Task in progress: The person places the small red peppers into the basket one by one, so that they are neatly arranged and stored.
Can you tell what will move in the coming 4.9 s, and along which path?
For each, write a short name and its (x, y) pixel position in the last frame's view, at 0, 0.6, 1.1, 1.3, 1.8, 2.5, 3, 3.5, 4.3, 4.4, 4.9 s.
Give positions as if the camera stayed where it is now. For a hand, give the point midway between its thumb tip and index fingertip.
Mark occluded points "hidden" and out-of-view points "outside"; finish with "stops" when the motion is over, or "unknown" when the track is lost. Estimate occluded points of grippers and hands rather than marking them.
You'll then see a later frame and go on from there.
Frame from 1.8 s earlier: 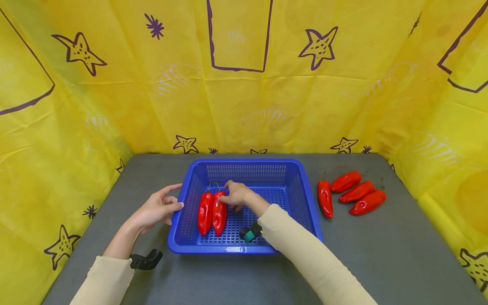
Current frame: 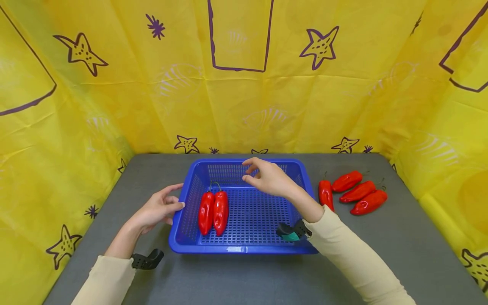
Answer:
right hand: (239, 173) (257, 166) (281, 161) (294, 157) (316, 161) (332, 175) (333, 185) (330, 187) (324, 190) stops

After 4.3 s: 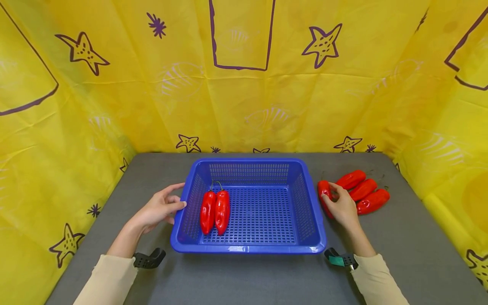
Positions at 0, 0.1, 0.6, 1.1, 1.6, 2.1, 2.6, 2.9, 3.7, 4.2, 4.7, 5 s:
small red pepper: (326, 199) (325, 199) (324, 198) (323, 199) (323, 199) (323, 199) (323, 198) (325, 196) (332, 186) (333, 178) (326, 174) (319, 171)
right hand: (326, 190) (326, 190) (326, 191) (324, 191) (324, 191) (323, 191) (324, 189) (325, 187) (333, 174) (334, 165) (327, 160) (320, 157)

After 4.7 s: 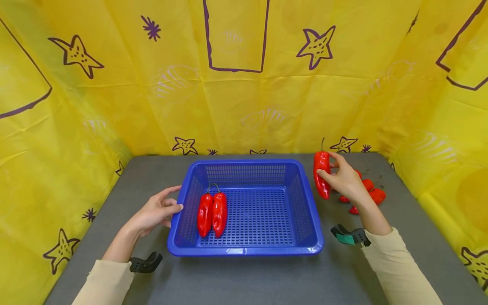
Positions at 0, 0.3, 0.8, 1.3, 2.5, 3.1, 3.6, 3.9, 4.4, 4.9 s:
small red pepper: (322, 175) (315, 172) (302, 172) (288, 175) (262, 184) (253, 190) (247, 196) (243, 198) (241, 205) (238, 211)
right hand: (323, 160) (316, 158) (301, 159) (286, 162) (258, 173) (249, 179) (243, 185) (239, 187) (236, 195) (234, 200)

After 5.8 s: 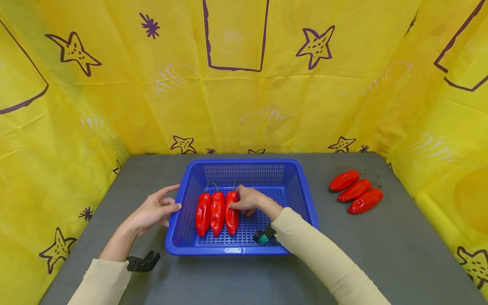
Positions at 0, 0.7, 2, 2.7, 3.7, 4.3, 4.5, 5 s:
right hand: (229, 201) (229, 201) (235, 187) (250, 177) (305, 162) (345, 162) (359, 164) (381, 175)

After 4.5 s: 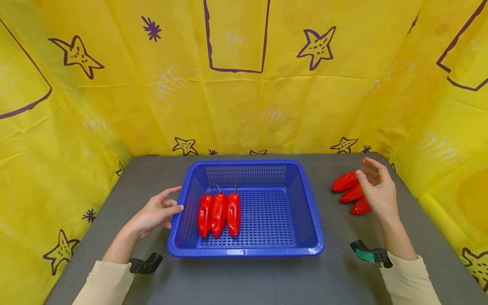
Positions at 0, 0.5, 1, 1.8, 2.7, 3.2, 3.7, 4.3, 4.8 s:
small red pepper: (362, 206) (362, 206) (362, 206) (368, 202) (370, 203) (372, 204) (374, 205) stops
right hand: (361, 165) (384, 176) (389, 184) (385, 193) (381, 194) (381, 195) (382, 195) (385, 195) (388, 192)

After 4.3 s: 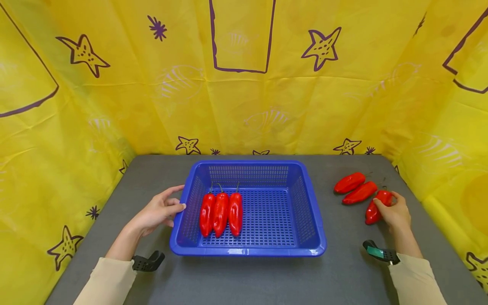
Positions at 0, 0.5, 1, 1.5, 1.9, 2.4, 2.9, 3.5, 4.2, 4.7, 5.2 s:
small red pepper: (378, 207) (381, 205) (379, 196) (370, 190) (360, 185) (348, 180) (334, 176) (317, 172) (299, 173) (286, 177) (273, 182)
right hand: (388, 197) (391, 194) (388, 186) (377, 176) (366, 170) (352, 165) (336, 159) (319, 156) (299, 157) (284, 162) (270, 168)

